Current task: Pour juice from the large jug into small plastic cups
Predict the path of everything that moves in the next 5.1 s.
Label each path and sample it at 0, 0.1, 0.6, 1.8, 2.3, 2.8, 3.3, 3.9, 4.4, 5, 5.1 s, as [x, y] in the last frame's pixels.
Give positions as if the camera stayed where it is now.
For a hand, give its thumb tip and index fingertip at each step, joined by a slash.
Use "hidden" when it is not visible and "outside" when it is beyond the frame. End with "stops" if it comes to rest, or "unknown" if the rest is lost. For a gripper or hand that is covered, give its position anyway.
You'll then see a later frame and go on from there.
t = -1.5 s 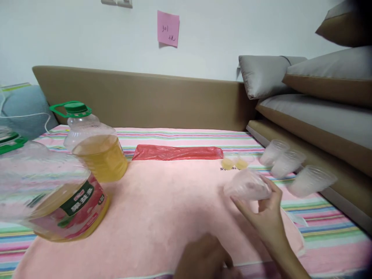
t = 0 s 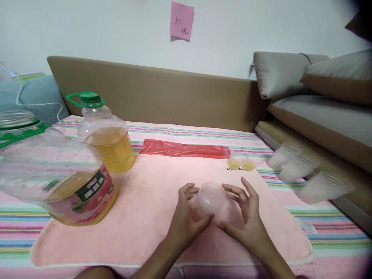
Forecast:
stack of clear plastic cups: [210, 198] [212, 200] [217, 206] [219, 207] [217, 207] [217, 207] [213, 208] [210, 206] [182, 180] [175, 175] [175, 175]
single clear plastic cup: hidden hidden hidden hidden hidden hidden [225, 204] [249, 195] [218, 192] [206, 192] [205, 192]
left hand: [210, 215]/[192, 186] [211, 218]/[194, 188] [214, 222]/[200, 191] [215, 221]/[201, 190] [214, 222]/[200, 190] [212, 221]/[199, 190] [222, 231]/[199, 192] [213, 221]/[197, 190] [190, 190]/[169, 174] [184, 186]/[160, 172] [185, 186]/[161, 173]
right hand: [216, 219]/[241, 180] [221, 216]/[246, 179] [220, 220]/[244, 179] [223, 218]/[247, 179] [219, 220]/[243, 180] [217, 219]/[242, 180] [224, 212]/[249, 176] [267, 208]/[297, 176] [217, 195]/[239, 171] [201, 195]/[215, 172] [201, 195]/[215, 172]

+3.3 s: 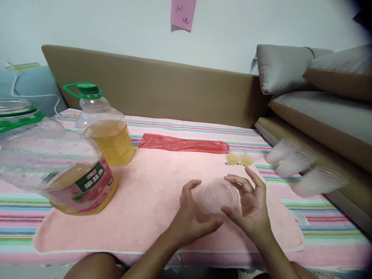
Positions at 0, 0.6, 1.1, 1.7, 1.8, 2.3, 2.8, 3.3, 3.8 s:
stack of clear plastic cups: [210, 200] [207, 198] [181, 173] [173, 168] [174, 168] [172, 167] [172, 167] [186, 176] [201, 186]
single clear plastic cup: [221, 195] [245, 187] [215, 185] [203, 185] [203, 184] [203, 184] [203, 185] [203, 185] hidden
left hand: [218, 221]/[197, 185] [210, 212]/[195, 183] [188, 183]/[168, 167] [183, 178]/[159, 165] [183, 179]/[160, 165] [183, 179]/[158, 165] [182, 178]/[158, 165] [190, 187]/[165, 163] [202, 202]/[181, 165]
right hand: [220, 203]/[247, 169] [262, 198]/[292, 169] [215, 188]/[237, 164] [198, 187]/[213, 166] [198, 187]/[213, 166] [198, 189]/[214, 166] [205, 193]/[219, 166] [205, 203]/[216, 173] [208, 203]/[220, 166]

